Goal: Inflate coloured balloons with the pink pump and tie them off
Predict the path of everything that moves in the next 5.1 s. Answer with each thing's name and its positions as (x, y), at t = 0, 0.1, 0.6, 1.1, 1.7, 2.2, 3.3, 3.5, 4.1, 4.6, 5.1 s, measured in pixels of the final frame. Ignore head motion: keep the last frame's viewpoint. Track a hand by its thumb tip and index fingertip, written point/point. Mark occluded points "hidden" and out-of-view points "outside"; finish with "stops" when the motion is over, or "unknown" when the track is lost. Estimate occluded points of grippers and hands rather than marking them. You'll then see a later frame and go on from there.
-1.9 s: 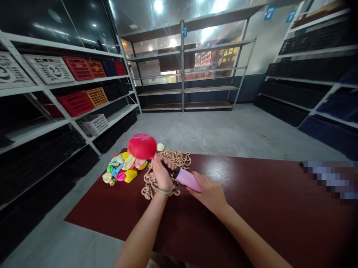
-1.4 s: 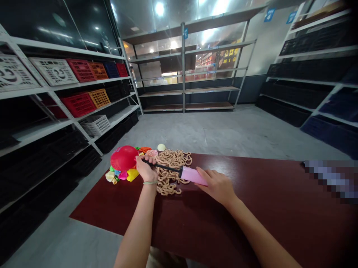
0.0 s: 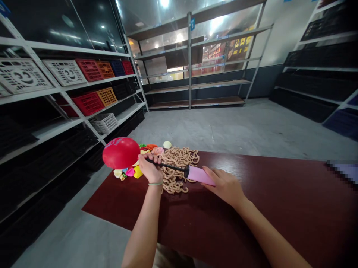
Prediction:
red printed balloon: (121, 153) (122, 154) (130, 151) (164, 129) (132, 145) (113, 148) (171, 123) (139, 131) (175, 123) (162, 122) (137, 121)
pink hand pump: (196, 173) (196, 174) (193, 175) (195, 175) (195, 175) (197, 175) (201, 170) (198, 170) (203, 168) (205, 170) (197, 174)
left hand: (143, 152)/(147, 157) (141, 152)/(145, 157) (155, 152)/(158, 157) (171, 150)/(176, 157) (163, 149)/(166, 156) (142, 151)/(145, 156) (181, 141)/(184, 148) (160, 133)/(163, 140) (183, 137)/(185, 145) (180, 131)/(182, 139) (158, 129)/(160, 135)
right hand: (204, 181)/(203, 168) (204, 180)/(204, 168) (200, 182)/(200, 169) (198, 184)/(200, 169) (199, 184)/(202, 170) (204, 182)/(204, 168) (204, 180)/(207, 166) (203, 180)/(205, 167) (206, 178)/(209, 167) (207, 178)/(211, 168) (201, 183)/(203, 170)

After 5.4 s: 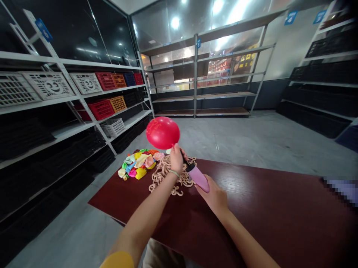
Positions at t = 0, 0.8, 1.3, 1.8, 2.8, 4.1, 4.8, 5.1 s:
red printed balloon: (163, 133) (160, 135) (138, 120) (174, 120) (142, 121) (183, 122) (168, 124) (160, 123)
left hand: (177, 142)/(180, 149) (178, 142)/(181, 148) (162, 129)/(164, 135) (179, 139)/(181, 145) (164, 131)/(165, 135) (186, 145)/(185, 150) (185, 143)/(184, 148) (173, 142)/(173, 147)

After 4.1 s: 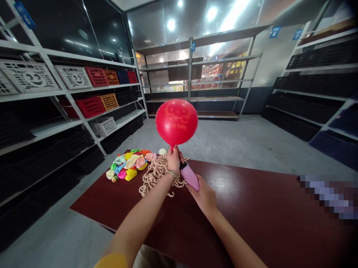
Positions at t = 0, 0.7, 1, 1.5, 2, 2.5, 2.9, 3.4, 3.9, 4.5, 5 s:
red printed balloon: (176, 122) (161, 124) (152, 122) (163, 122) (123, 126) (158, 126) (128, 118) (148, 129) (149, 128) (132, 116) (153, 131)
left hand: (178, 145)/(177, 151) (178, 143)/(177, 149) (166, 142)/(165, 147) (179, 143)/(176, 149) (154, 135)/(154, 140) (172, 144)/(172, 151) (155, 130)/(156, 136) (170, 138)/(170, 145) (171, 138)/(172, 145) (156, 130)/(157, 136) (172, 145)/(171, 151)

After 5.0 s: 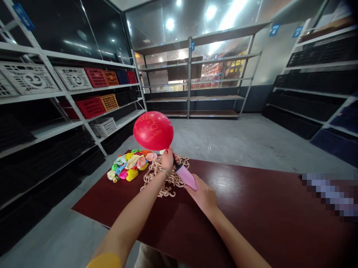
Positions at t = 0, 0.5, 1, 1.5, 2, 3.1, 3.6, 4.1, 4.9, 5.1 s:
red printed balloon: (153, 131) (144, 137) (124, 131) (163, 127) (108, 136) (163, 144) (172, 148) (180, 150) (184, 139) (185, 137)
pink hand pump: (185, 176) (186, 176) (186, 175) (189, 175) (188, 170) (184, 176) (175, 178) stops
left hand: (172, 145)/(171, 151) (166, 144)/(166, 150) (151, 137)/(153, 143) (171, 147)/(174, 154) (144, 143)/(148, 149) (169, 164)/(166, 177) (172, 170)/(169, 178) (174, 169)/(170, 178) (171, 167)/(173, 169) (170, 164)/(171, 167)
right hand: (188, 185)/(191, 175) (189, 184)/(193, 174) (189, 183)/(192, 173) (191, 183)/(195, 172) (195, 180)/(198, 169) (199, 178)/(196, 167) (177, 170)/(163, 162) (177, 166)/(165, 160) (183, 161)/(166, 159) (182, 161)/(165, 158)

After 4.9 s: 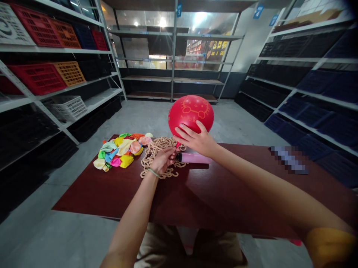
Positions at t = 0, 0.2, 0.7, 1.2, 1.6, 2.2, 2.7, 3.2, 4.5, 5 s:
red printed balloon: (191, 118) (192, 117) (192, 117) (181, 131) (180, 128) (195, 136) (181, 132) (177, 131) (166, 120) (172, 125)
beige balloon tie: hidden hidden hidden hidden (190, 154) (171, 127) (168, 141) (171, 142) (176, 143) (173, 141)
left hand: (177, 149)/(177, 150) (175, 146)/(174, 149) (175, 146)/(175, 150) (166, 144)/(166, 147) (169, 145)/(169, 148) (176, 150)/(177, 151) (170, 146)/(170, 146) (167, 144)/(169, 146) (171, 146)/(172, 147) (166, 143)/(168, 145)
right hand: (188, 142)/(172, 140) (188, 142)/(172, 139) (187, 142)/(171, 138) (177, 176)/(175, 175) (192, 153)/(189, 154) (177, 124)/(177, 127) (173, 138)/(173, 140) (176, 139)/(175, 142) (179, 139)/(178, 140) (180, 141)/(177, 141)

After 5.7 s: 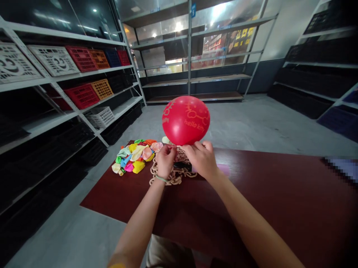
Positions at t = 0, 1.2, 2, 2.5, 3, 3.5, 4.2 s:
red printed balloon: (186, 121) (205, 140) (210, 140) (209, 141) (207, 131) (207, 133) (208, 127)
beige balloon tie: (177, 147) (204, 141) (206, 143) (202, 140) (201, 138) (198, 143) (199, 141)
left hand: (175, 146)/(176, 150) (205, 145)/(202, 149) (211, 151)/(207, 157) (202, 138)/(201, 147) (200, 137)/(196, 140) (204, 143)/(200, 143) (200, 138)/(196, 139)
right hand: (186, 150)/(181, 149) (210, 137)/(207, 138) (208, 139)/(208, 139) (209, 138)/(206, 140) (208, 137)/(206, 140) (205, 138)/(203, 138) (204, 140)/(204, 142)

